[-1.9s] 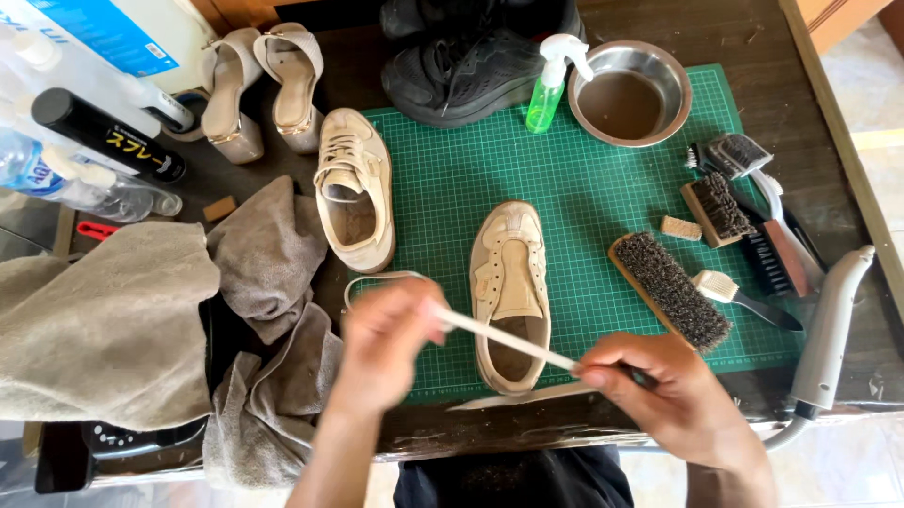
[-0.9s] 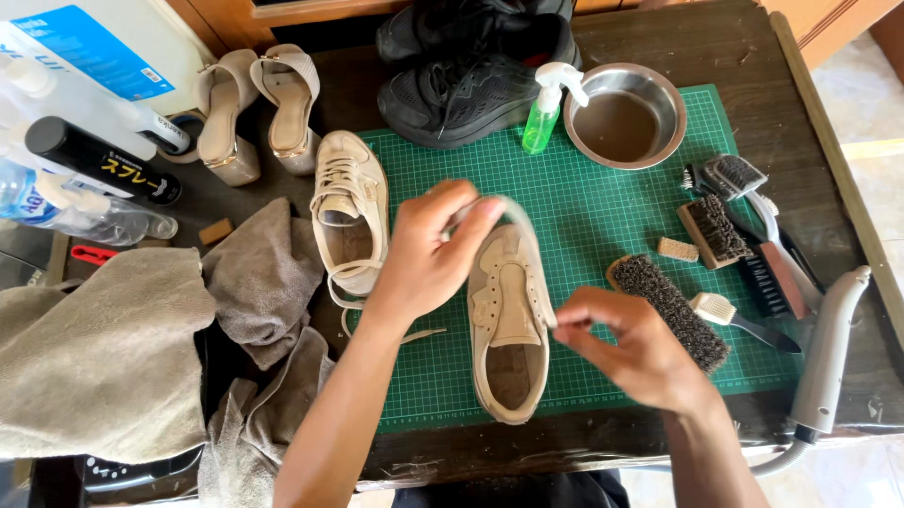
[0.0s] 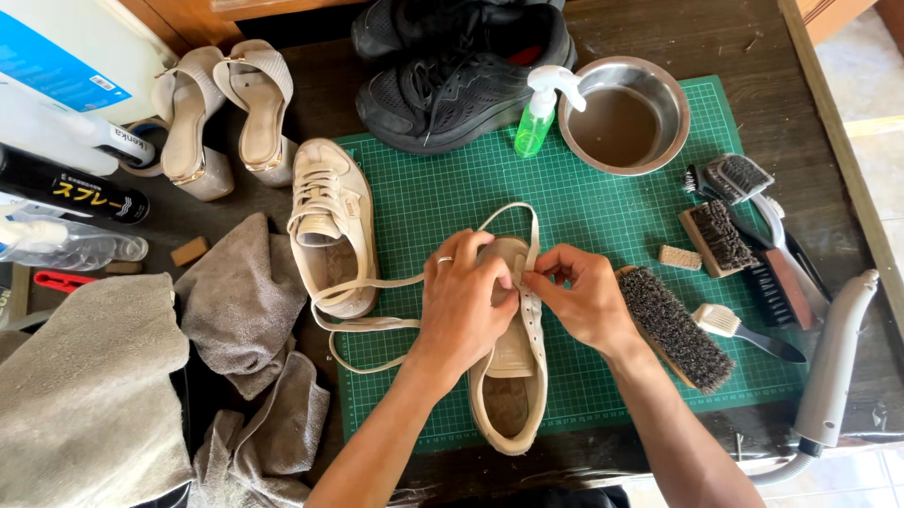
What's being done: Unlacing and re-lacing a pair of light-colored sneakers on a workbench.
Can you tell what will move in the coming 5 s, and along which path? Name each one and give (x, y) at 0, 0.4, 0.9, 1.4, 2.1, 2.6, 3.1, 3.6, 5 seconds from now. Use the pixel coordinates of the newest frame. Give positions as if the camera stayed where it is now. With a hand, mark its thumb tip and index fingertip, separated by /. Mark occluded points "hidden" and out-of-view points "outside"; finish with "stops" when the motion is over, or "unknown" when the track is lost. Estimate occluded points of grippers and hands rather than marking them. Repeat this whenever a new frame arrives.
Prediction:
cream sneaker: (508, 343) (507, 345) (503, 347) (513, 391) (512, 387) (540, 377) (537, 380) (537, 376) (516, 390)
white shoelace: (403, 281) (403, 282) (387, 289) (448, 266) (453, 271) (448, 270) (445, 271) (441, 271) (431, 282)
left hand: (510, 296)/(500, 290) (516, 294)/(508, 291) (508, 283)/(526, 236) (477, 316)/(483, 316) (496, 343)/(488, 328) (488, 342)/(483, 336) (488, 351)/(494, 334) (482, 349)/(496, 325) (491, 358)/(486, 311)
right hand: (522, 275)/(529, 277) (521, 281)/(521, 285) (518, 365)/(522, 300) (518, 348)/(501, 329) (508, 379)/(518, 388) (504, 349)/(506, 346) (509, 344)/(501, 337) (501, 337)/(500, 330) (523, 354)/(501, 356)

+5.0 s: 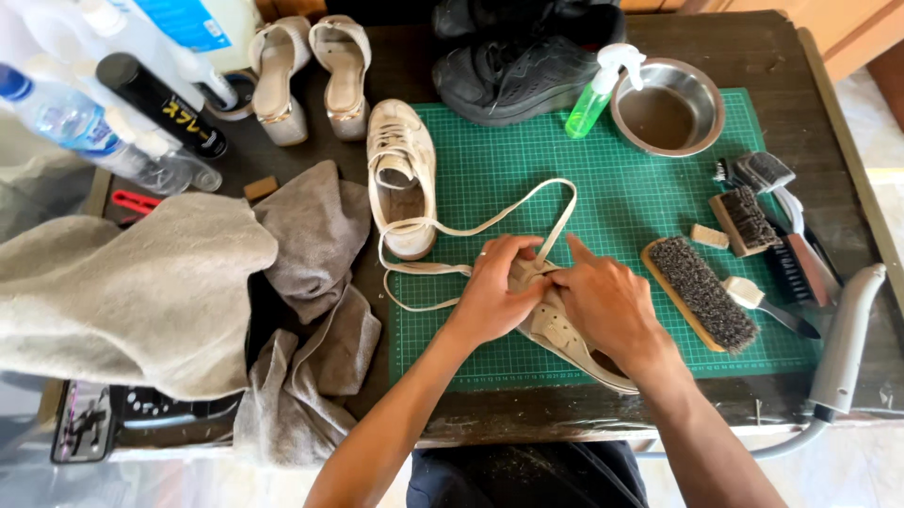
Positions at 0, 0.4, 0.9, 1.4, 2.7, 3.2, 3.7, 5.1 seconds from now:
cream sneaker: (565, 322) (568, 321) (568, 322) (556, 305) (569, 304) stops
white shoelace: (494, 220) (492, 225) (492, 225) (461, 234) (585, 230) (572, 264) (551, 280) (475, 174)
left hand: (546, 289)/(544, 248) (549, 290)/(552, 247) (535, 286)/(539, 257) (523, 263)/(541, 218) (585, 253)/(564, 259) (518, 288)/(506, 314) (524, 304)/(518, 311) (507, 286)/(505, 283)
right hand: (572, 291)/(548, 297) (559, 289)/(555, 292) (558, 291)/(566, 303) (589, 338)/(592, 355) (596, 194)/(573, 199) (617, 262)/(607, 265) (557, 276)/(572, 297) (549, 235)/(555, 226)

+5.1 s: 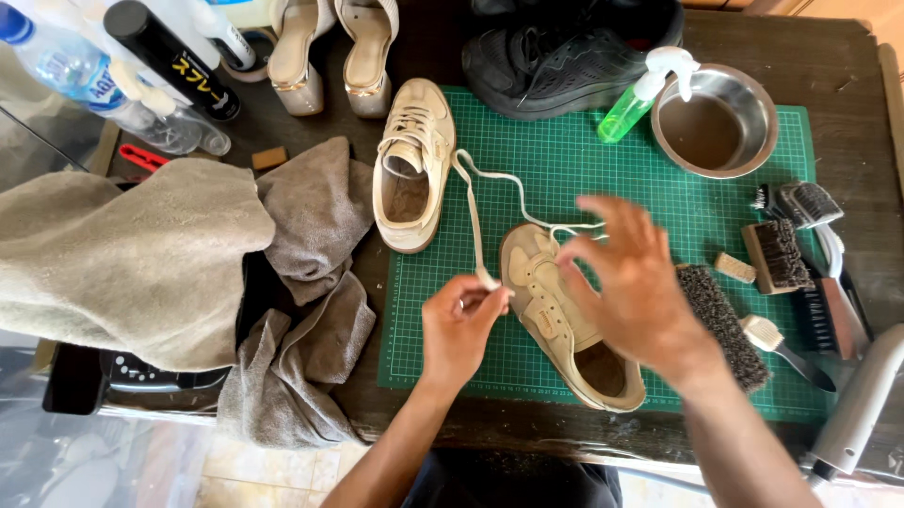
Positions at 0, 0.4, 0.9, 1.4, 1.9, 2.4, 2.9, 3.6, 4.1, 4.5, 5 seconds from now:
cream sneaker: (568, 317) (565, 318) (565, 318) (563, 323) (558, 323) (558, 320) (559, 319) (556, 322) (556, 324) (578, 333) (574, 334)
white shoelace: (487, 176) (492, 174) (495, 174) (506, 175) (504, 174) (509, 172) (515, 173) (512, 178) (518, 177) (540, 222) (554, 225)
left hand: (506, 299)/(504, 296) (516, 267)/(516, 272) (523, 270)/(525, 278) (517, 269)/(517, 278) (527, 266)/(529, 274) (527, 273)/(530, 280) (537, 314)/(528, 268) (539, 310)/(537, 276) (517, 301)/(537, 227) (575, 319)/(577, 258) (555, 280)/(587, 283)
right hand: (556, 257)/(565, 249) (552, 303)/(542, 289) (537, 305)/(535, 286) (540, 303)/(535, 286) (567, 315)/(555, 289) (547, 296)/(563, 286) (565, 281)/(558, 274) (541, 291)/(549, 290) (548, 349)/(569, 373) (628, 362)/(634, 387) (622, 382)/(626, 398)

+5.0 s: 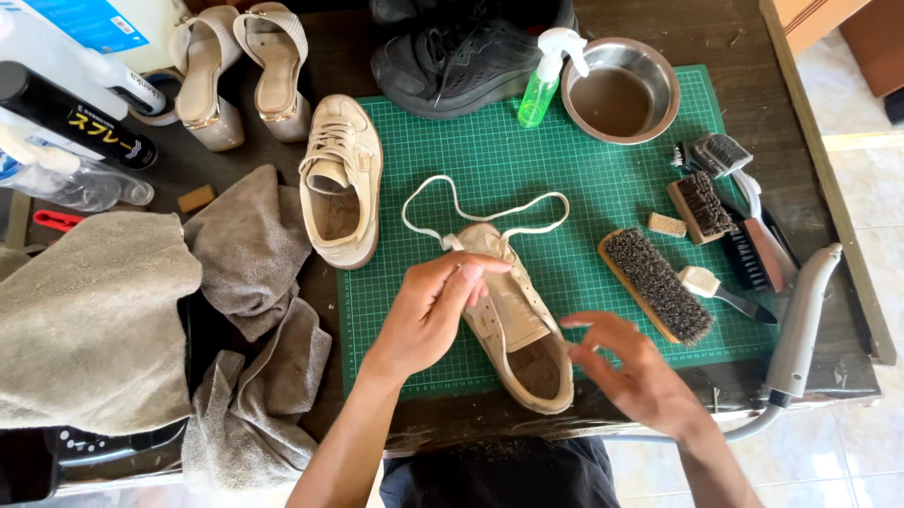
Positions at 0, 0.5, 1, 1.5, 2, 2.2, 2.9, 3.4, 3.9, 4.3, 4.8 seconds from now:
cream sneaker: (514, 317) (514, 317) (514, 317) (514, 317) (517, 323) (522, 317) (509, 331) (499, 334) (499, 334) (508, 342) (510, 344)
white shoelace: (466, 216) (474, 212) (467, 206) (455, 196) (454, 201) (454, 198) (464, 217) (467, 225) (442, 252) (416, 264) (454, 259)
left hand: (474, 270)/(510, 267) (521, 250)/(555, 273) (500, 250)/(517, 201) (496, 239)/(518, 198) (519, 314)/(503, 230) (519, 309)/(505, 240) (502, 314)/(498, 242) (430, 207)/(444, 170) (427, 301)/(430, 291) (515, 350)/(519, 262) (510, 340)/(512, 261)
right hand: (571, 355)/(579, 369) (531, 256)/(537, 262) (504, 259)/(497, 258) (494, 261)/(486, 247) (493, 255)/(479, 262) (497, 267)/(477, 275) (547, 372)/(522, 384) (537, 406)/(517, 415) (573, 355)/(556, 352) (555, 354)/(518, 353) (561, 350)/(525, 366)

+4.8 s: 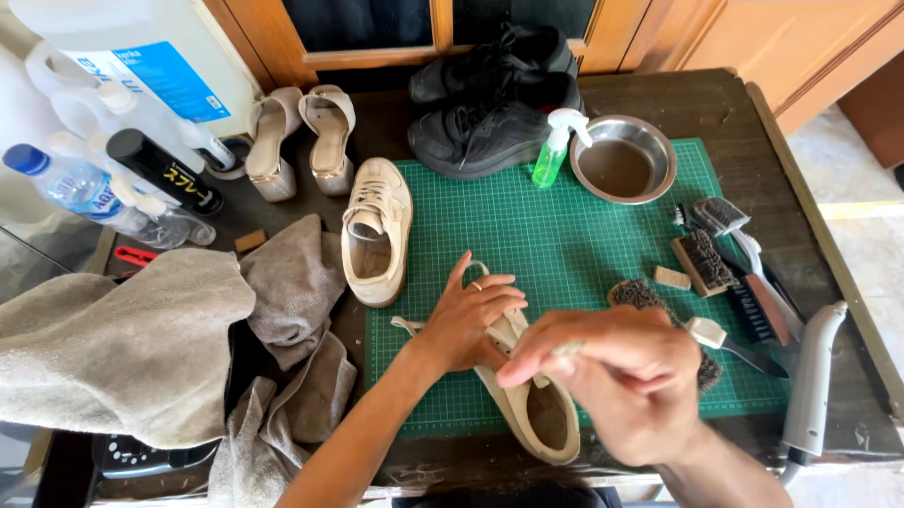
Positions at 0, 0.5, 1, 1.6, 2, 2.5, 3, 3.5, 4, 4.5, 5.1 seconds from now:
cream sneaker: (523, 375) (528, 372) (517, 372) (520, 368) (509, 362) (509, 362) (509, 362) (513, 365) (512, 364) (514, 354) (520, 378)
white shoelace: (476, 271) (528, 286) (525, 234) (576, 221) (509, 309) (476, 315) (460, 342) (468, 335) (490, 371) (531, 381) (577, 328)
left hand: (523, 373)/(526, 301) (542, 311)/(559, 326) (533, 250)/(555, 268) (580, 242)/(599, 260) (508, 293)/(548, 272) (487, 257)/(466, 265) (436, 307)/(489, 270) (465, 361)/(514, 291) (455, 357)/(506, 302) (452, 342)/(502, 304) (542, 337)/(546, 331)
right hand: (557, 342)/(529, 354) (530, 296)/(509, 287) (499, 336)/(494, 318) (527, 317)/(528, 314) (502, 326)/(483, 325) (509, 331)/(498, 349) (510, 329)/(505, 346) (496, 326)/(478, 337) (527, 412)/(538, 437) (602, 444)/(585, 467) (620, 315)/(567, 323)

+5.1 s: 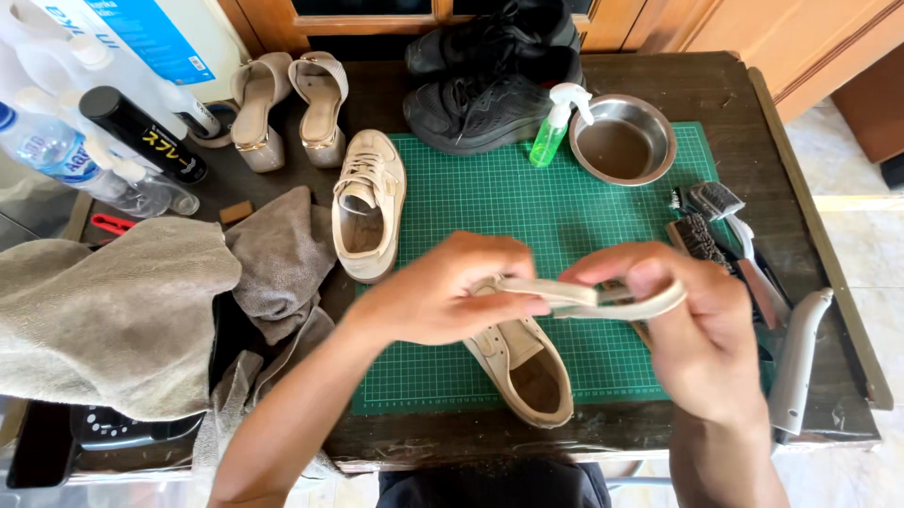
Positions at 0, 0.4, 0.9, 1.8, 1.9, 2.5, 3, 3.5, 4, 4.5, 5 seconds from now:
white shoelace: (579, 299) (513, 306) (520, 339) (545, 368) (519, 365) (505, 347) (496, 342) (509, 335) (549, 346) (536, 361) (547, 372)
left hand: (543, 308)/(546, 303) (466, 246)/(434, 280) (559, 22)/(481, 84) (500, 267)/(496, 278) (482, 282)/(494, 268) (477, 321)/(494, 279) (481, 326)/(487, 277) (445, 248)/(452, 233) (532, 277)/(557, 262) (554, 276)/(563, 247) (570, 268)/(581, 259)
right hand: (626, 283)/(569, 293) (733, 247)/(722, 293) (689, 100)/(673, 150) (643, 206)/(577, 207) (518, 265)/(516, 281) (491, 311)/(513, 313) (508, 315)/(512, 333) (540, 281)/(536, 297) (540, 277)/(537, 263) (539, 275)/(541, 283) (549, 270)/(563, 287)

